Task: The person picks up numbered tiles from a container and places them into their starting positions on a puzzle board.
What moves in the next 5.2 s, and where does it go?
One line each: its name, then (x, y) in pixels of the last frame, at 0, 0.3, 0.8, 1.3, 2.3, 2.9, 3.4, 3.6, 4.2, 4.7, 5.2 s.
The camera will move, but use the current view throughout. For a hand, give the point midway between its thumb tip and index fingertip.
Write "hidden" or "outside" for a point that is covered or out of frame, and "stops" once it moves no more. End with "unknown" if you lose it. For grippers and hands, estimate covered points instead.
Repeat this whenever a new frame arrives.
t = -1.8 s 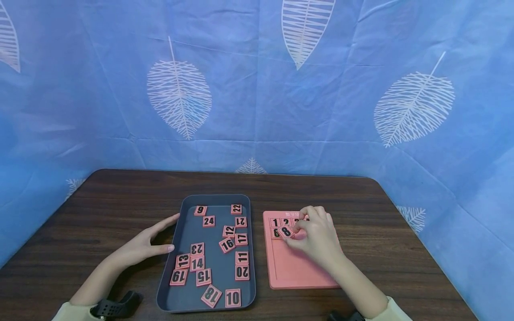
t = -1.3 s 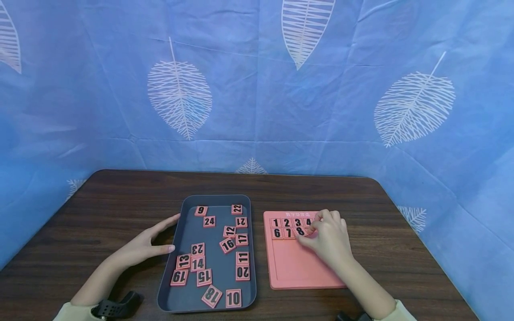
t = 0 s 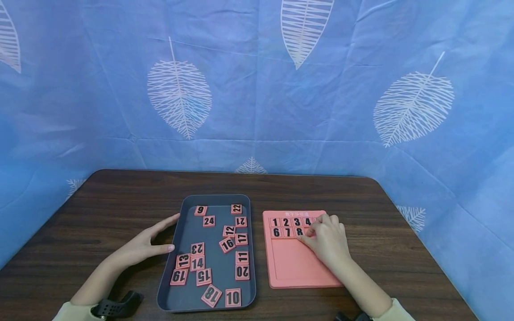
right hand: (309, 239) (304, 233) (270, 215) (230, 204) (208, 209) (209, 212) stops

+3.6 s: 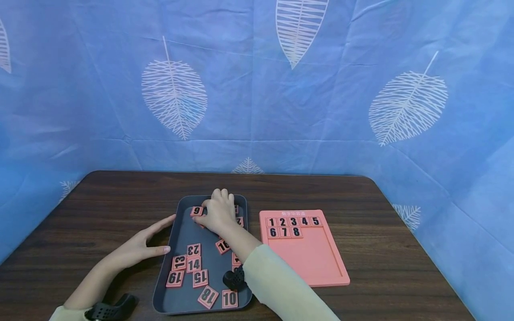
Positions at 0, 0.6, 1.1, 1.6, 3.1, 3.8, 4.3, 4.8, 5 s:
pink number 9 tile: (197, 211) (195, 211) (194, 211) (195, 210) (206, 213) (243, 221) (275, 222) (299, 226) (305, 228)
right hand: (202, 212) (202, 214) (201, 216) (202, 214) (216, 215) (253, 224) (286, 226) (309, 229) (314, 231)

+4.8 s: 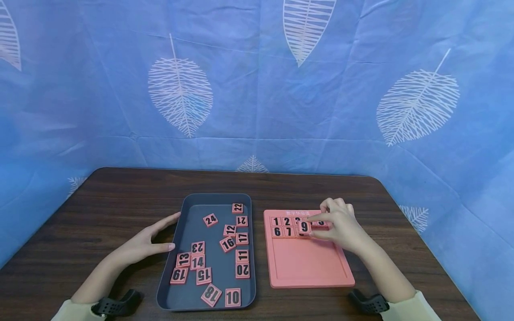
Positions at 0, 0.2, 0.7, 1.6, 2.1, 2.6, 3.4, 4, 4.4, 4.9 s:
right hand: (314, 229) (320, 231) (322, 232) (322, 233) (315, 231) (291, 236) (244, 250) (232, 271) (237, 286) (238, 296)

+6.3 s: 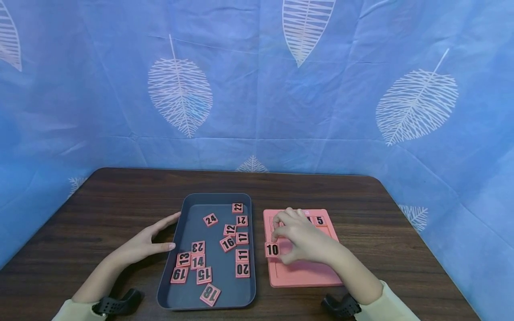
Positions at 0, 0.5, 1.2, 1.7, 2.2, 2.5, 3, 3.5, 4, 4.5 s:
pink number 10 tile: (272, 250) (304, 242) (324, 233) stops
right hand: (285, 250) (315, 243) (332, 235) (333, 231) (332, 228) (331, 231) (328, 231) (302, 234) (267, 246) (248, 253)

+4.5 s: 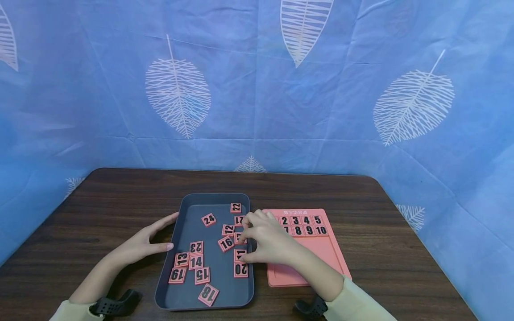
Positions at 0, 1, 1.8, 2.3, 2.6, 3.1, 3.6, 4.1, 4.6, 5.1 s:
pink number 11 tile: (240, 255) (240, 254) (237, 252) (246, 248) (258, 244) (276, 243) (281, 245) (281, 246) (279, 245) (277, 244)
right hand: (246, 253) (246, 259) (243, 258) (252, 253) (263, 249) (282, 247) (288, 250) stops

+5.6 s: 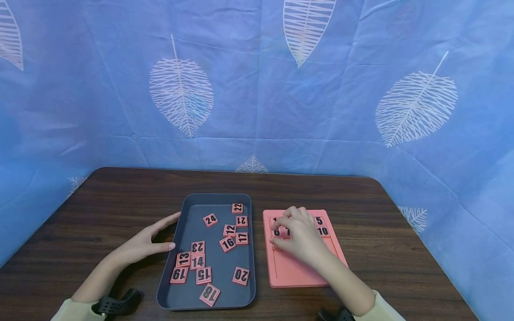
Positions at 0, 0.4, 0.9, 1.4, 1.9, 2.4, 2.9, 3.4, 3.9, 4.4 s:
pink number 12 tile: (230, 230) (230, 230) (230, 230) (229, 230) (228, 229) (229, 226) (241, 223) (267, 225) (290, 236) (293, 243)
right hand: (277, 237) (252, 230) (237, 227) (236, 231) (238, 234) (238, 230) (249, 228) (276, 230) (298, 241) (302, 249)

